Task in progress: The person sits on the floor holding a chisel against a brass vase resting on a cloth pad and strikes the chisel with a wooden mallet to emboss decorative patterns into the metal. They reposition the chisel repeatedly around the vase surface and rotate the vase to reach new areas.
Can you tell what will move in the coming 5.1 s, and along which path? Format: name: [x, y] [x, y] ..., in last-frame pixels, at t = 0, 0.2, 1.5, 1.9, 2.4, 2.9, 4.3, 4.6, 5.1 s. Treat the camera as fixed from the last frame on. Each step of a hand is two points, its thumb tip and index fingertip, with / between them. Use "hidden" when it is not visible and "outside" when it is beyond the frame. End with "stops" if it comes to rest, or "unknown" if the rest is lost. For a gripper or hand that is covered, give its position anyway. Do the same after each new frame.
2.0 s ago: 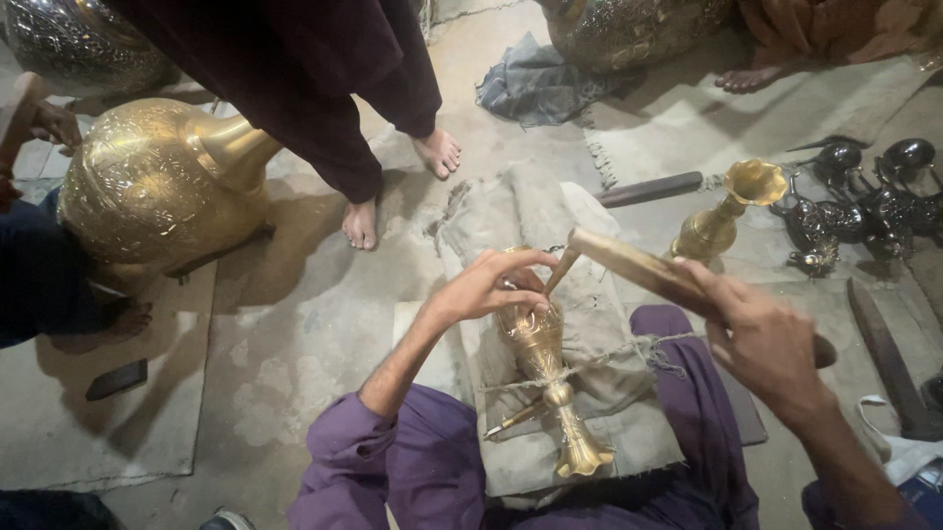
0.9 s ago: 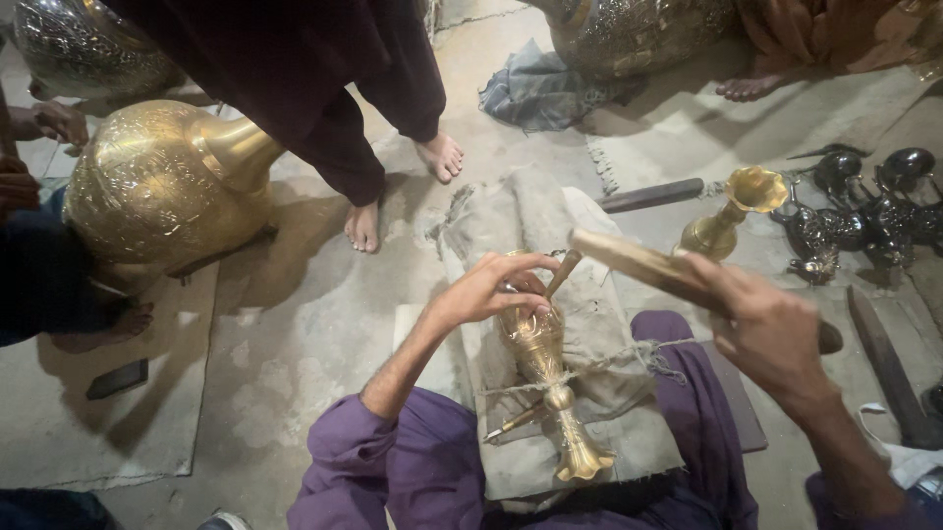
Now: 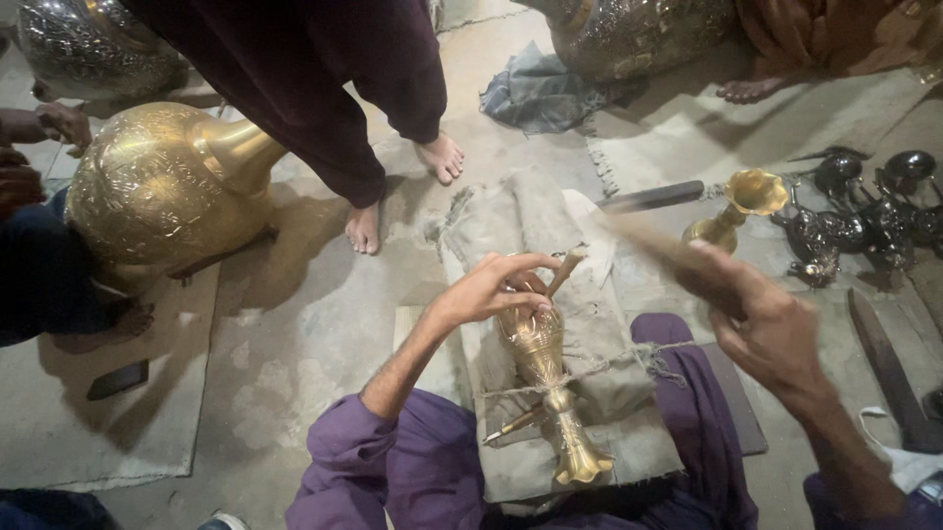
flat wooden mallet stick: [695, 271] [692, 286] [692, 281] [685, 268] [703, 266] [702, 265] [695, 282] [689, 274] [704, 236]
right hand: [701, 305]/[703, 248] [703, 310]/[692, 257] [701, 308]/[685, 252] [696, 312]/[697, 248] [694, 295]/[697, 235] [691, 300]/[695, 244] [702, 311]/[691, 253] [718, 315]/[701, 247] [695, 296]/[694, 237]

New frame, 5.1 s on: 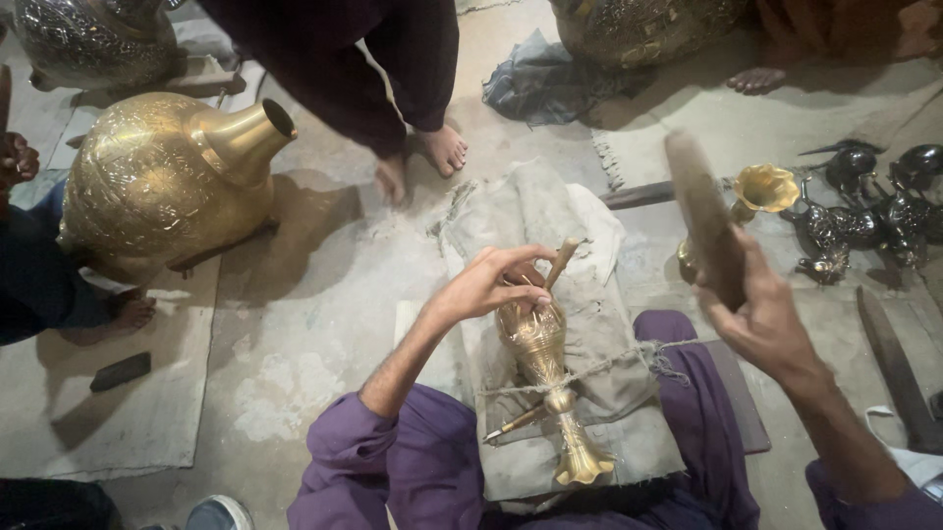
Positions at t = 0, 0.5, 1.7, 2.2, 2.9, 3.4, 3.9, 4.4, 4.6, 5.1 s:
flat wooden mallet stick: [710, 233] [722, 233] [707, 224] [707, 229] [681, 264] [694, 276] [690, 278] [686, 269] [678, 265] [737, 293]
short metal chisel: [557, 268] [557, 269] [559, 271] [560, 268] [564, 269] [563, 273] [560, 269] [561, 270] [562, 271] [461, 230]
left hand: [548, 300]/[560, 258] [544, 302]/[555, 259] [548, 300]/[563, 258] [546, 301]/[558, 259] [547, 299]/[565, 259] [547, 299]/[565, 257] [546, 301]/[560, 259] [546, 298]/[562, 258] [547, 299]/[566, 260] [480, 256]/[467, 224]
right hand: [699, 293]/[700, 233] [694, 290]/[697, 236] [694, 294]/[694, 232] [695, 297]/[699, 230] [691, 307]/[692, 243] [705, 307]/[695, 249] [706, 306]/[693, 246] [691, 313]/[696, 248] [692, 309]/[692, 245] [696, 358]/[710, 313]

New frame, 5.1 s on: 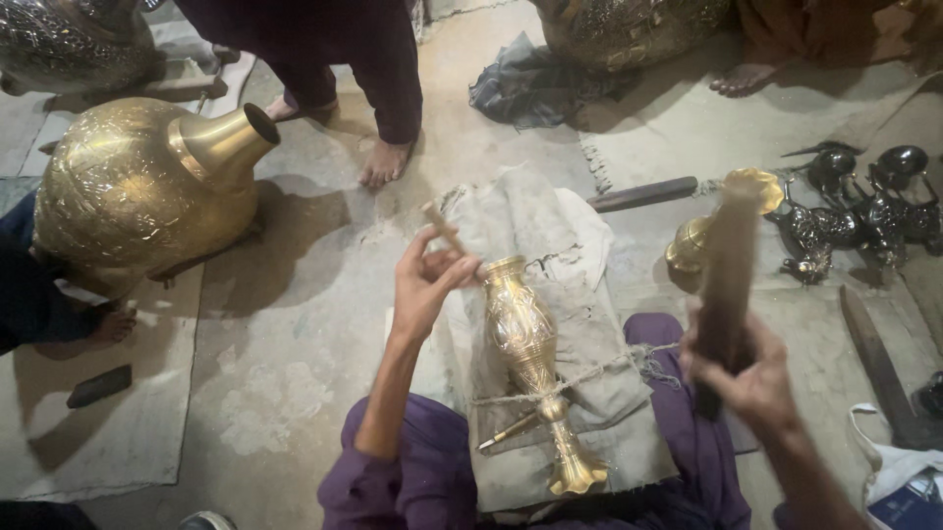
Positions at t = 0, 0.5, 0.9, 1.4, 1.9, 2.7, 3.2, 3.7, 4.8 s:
flat wooden mallet stick: [725, 294] [683, 381] [680, 372] [673, 379] [666, 374] [646, 332] [696, 243] [694, 254] [699, 238]
short metal chisel: [449, 236] [390, 295] [374, 271] [424, 278] [510, 260] [550, 269] stops
left hand: [469, 261]/[456, 229] [414, 315]/[395, 283] [402, 297]/[382, 255] [455, 298]/[432, 260] [513, 293]/[513, 248] [536, 299]/[555, 257] stops
right hand: [686, 360]/[698, 315] [611, 411]/[631, 394] [610, 404]/[628, 387] [605, 407]/[624, 392] [602, 406]/[617, 391] [644, 365]/[645, 305] [691, 307]/[700, 240] [685, 311]/[682, 240] [692, 300]/[705, 231]

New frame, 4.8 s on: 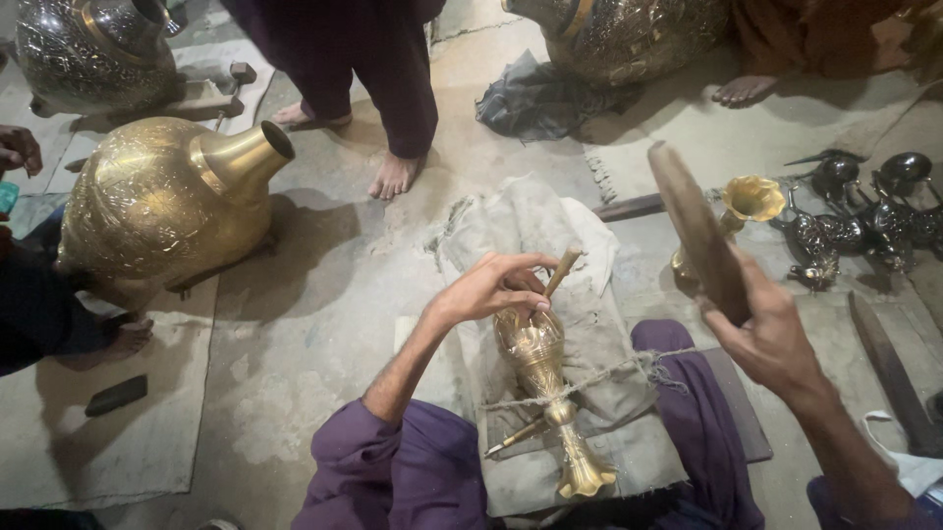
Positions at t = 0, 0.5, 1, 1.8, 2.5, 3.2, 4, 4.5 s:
flat wooden mallet stick: [704, 244] [708, 249] [684, 280] [680, 290] [703, 278] [686, 289] [685, 292] [705, 260]
right hand: [699, 306]/[709, 237] [696, 306]/[703, 240] [706, 322]/[695, 257] [698, 310]/[683, 254] [697, 313]/[693, 250] [700, 310]/[689, 252] [705, 322]/[683, 258] [700, 303]/[708, 239]

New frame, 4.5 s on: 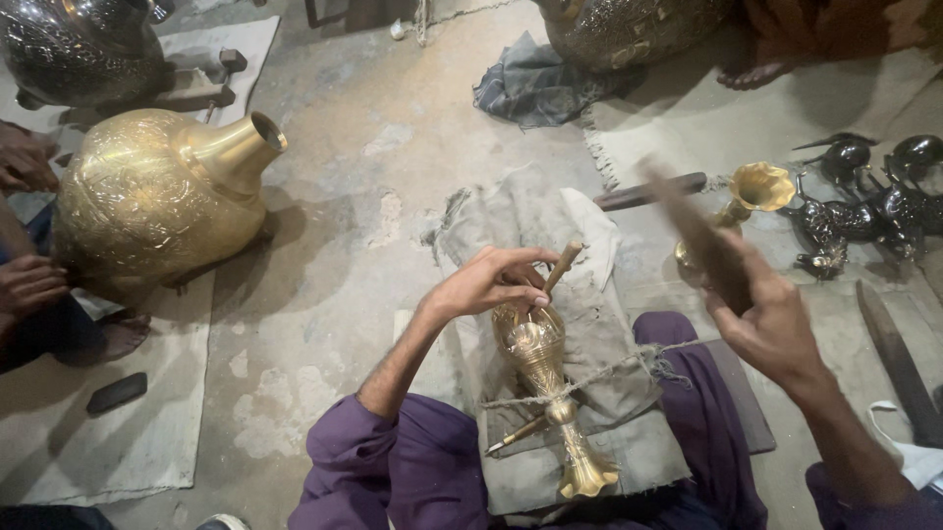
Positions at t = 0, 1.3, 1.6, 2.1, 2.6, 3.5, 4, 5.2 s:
flat wooden mallet stick: [710, 250] [695, 270] [693, 279] [682, 281] [691, 269] [690, 285] [697, 277] [672, 325]
right hand: [704, 294]/[714, 228] [718, 313]/[708, 244] [707, 297]/[693, 245] [702, 301]/[687, 243] [719, 312]/[703, 242] [711, 310]/[688, 244] [712, 298]/[696, 237] [674, 355]/[648, 296]

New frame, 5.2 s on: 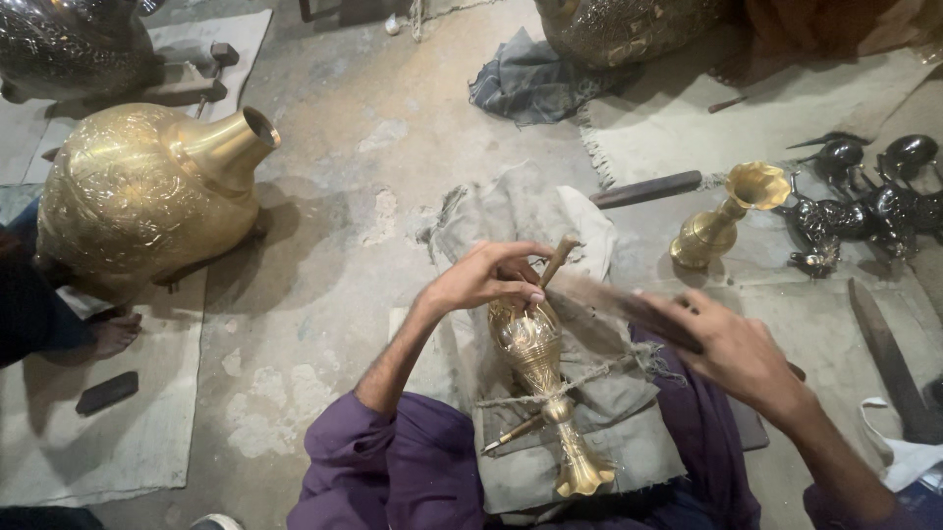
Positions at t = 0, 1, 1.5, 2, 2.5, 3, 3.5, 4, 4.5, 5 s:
flat wooden mallet stick: [666, 324] [687, 289] [667, 507] hidden hidden hidden hidden hidden hidden hidden
short metal chisel: [551, 266] [532, 250] [386, 408] [403, 409] [429, 403] [536, 373] [516, 372] [416, 408] [422, 408] [387, 405]
slender engraved brass vase: [544, 378] [544, 378] [544, 378] [544, 378] [544, 378] [539, 354] [539, 347] [544, 342] stops
left hand: [540, 295]/[556, 254] [528, 277]/[541, 232] [392, 397]/[386, 389] [411, 400]/[409, 383] [434, 397]/[445, 390] [546, 370]/[554, 364] [527, 374]/[532, 362] [421, 405]/[431, 396] [426, 401]/[435, 396] [393, 388]/[395, 382]
right hand: [668, 354]/[642, 295] [710, 320]/[688, 258] [691, 508]/[648, 482] [647, 454]/[657, 443] [602, 428]/[592, 402] [603, 423]/[595, 409] [607, 438]/[608, 425] [629, 439]/[573, 425] [675, 451]/[646, 424] [685, 486]/[674, 463]

